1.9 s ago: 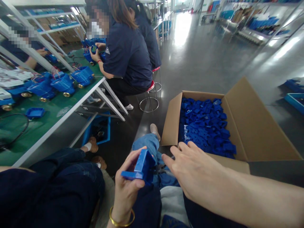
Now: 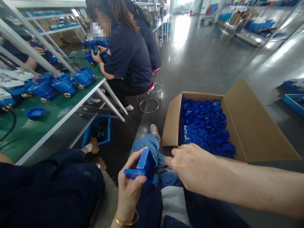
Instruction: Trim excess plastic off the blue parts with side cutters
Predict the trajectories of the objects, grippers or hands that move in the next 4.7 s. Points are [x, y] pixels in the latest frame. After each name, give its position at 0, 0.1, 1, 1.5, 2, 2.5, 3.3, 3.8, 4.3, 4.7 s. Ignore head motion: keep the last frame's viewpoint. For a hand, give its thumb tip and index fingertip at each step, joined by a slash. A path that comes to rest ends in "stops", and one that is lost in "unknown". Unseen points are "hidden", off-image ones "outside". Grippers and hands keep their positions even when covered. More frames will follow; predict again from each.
blue plastic cover: [143, 167] [143, 166] [143, 164] [145, 164] [151, 167] [143, 164] [140, 160] [154, 151] [148, 166] [147, 167]
side cutters: [165, 168] [165, 168] [166, 167] [168, 168] [174, 165] [183, 139] [163, 137] [165, 139] [163, 147] [161, 149]
left hand: [142, 177]/[142, 152] [142, 177]/[142, 152] [144, 175]/[142, 151] [144, 167]/[145, 151] [154, 173]/[151, 153] [129, 165]/[138, 147] [137, 142]/[148, 156] [138, 152]/[144, 144] [159, 171]/[148, 155] [157, 170]/[146, 158]
right hand: [179, 167]/[172, 167] [179, 166]/[172, 167] [179, 167]/[172, 166] [176, 171]/[174, 170] [181, 173]/[177, 173] [189, 145]/[187, 146] [156, 148]/[158, 146] [157, 150]/[155, 142] [154, 155]/[155, 152] [153, 157]/[155, 156]

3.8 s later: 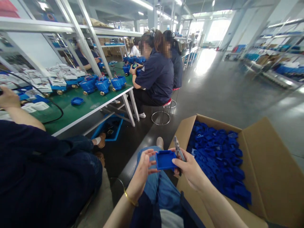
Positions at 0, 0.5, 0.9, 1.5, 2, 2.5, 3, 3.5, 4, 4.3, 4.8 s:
blue plastic cover: [166, 160] [160, 171] [158, 172] [154, 171] [153, 173] [153, 174] [153, 175] stops
side cutters: [179, 152] [177, 158] [174, 160] [187, 175] [184, 181] [184, 183] [184, 184] [184, 185] stops
left hand: [153, 155]/[156, 151] [170, 179]/[161, 162] [168, 177]/[159, 163] [165, 176]/[155, 163] [164, 178]/[153, 163] [165, 181]/[154, 164] [165, 182]/[155, 165] [165, 183]/[155, 165] stops
right hand: [170, 160]/[168, 153] [169, 162]/[167, 161] [167, 164]/[166, 165] [197, 177]/[178, 169] [197, 181]/[179, 172] [197, 180]/[179, 174] [199, 180]/[181, 176] [196, 179]/[181, 178] [199, 181]/[181, 178] [201, 184]/[181, 179] [201, 183]/[181, 178]

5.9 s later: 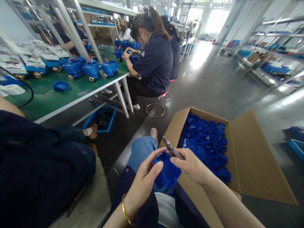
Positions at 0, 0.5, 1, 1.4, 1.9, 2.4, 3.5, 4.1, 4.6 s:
blue plastic cover: [166, 171] [167, 167] [168, 165] [168, 165] [168, 166] [168, 168] [169, 167] stops
side cutters: [172, 150] [182, 150] [179, 155] [179, 156] [179, 156] [180, 157] [178, 158] [179, 157] [181, 157]
left hand: [162, 160]/[165, 152] [172, 169]/[168, 150] [175, 174]/[167, 151] [175, 175]/[167, 151] [176, 176]/[167, 151] [176, 179]/[169, 153] [175, 176]/[167, 152] [176, 176]/[168, 152] [177, 179]/[169, 152]
right hand: [170, 161]/[172, 164] [180, 154]/[175, 150] [185, 157]/[176, 151] [186, 158]/[177, 153] [187, 159]/[178, 154] [189, 160]/[178, 158] [186, 161]/[179, 161] [189, 161]/[182, 161] [189, 159]/[180, 154]

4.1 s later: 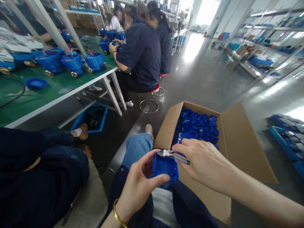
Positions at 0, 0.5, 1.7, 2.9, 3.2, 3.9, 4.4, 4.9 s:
blue plastic cover: [165, 168] [166, 168] [166, 170] [155, 161] [134, 163] [112, 170] [106, 172] [105, 172]
side cutters: [173, 155] [175, 154] [175, 155] [183, 133] [180, 127] [179, 136] [180, 139] [180, 140]
left hand: [171, 176]/[162, 151] [172, 179]/[163, 151] [171, 183]/[163, 152] [145, 166]/[153, 141] [139, 150]/[147, 145] [126, 153]/[128, 163] [117, 155]/[124, 159] [115, 154]/[124, 155]
right hand: [183, 158]/[177, 159] [184, 156]/[174, 152] [179, 157]/[178, 161] [187, 133]/[184, 132] [175, 129]/[179, 135] [177, 141]/[177, 142] [180, 143]/[178, 140] [181, 144]/[178, 144]

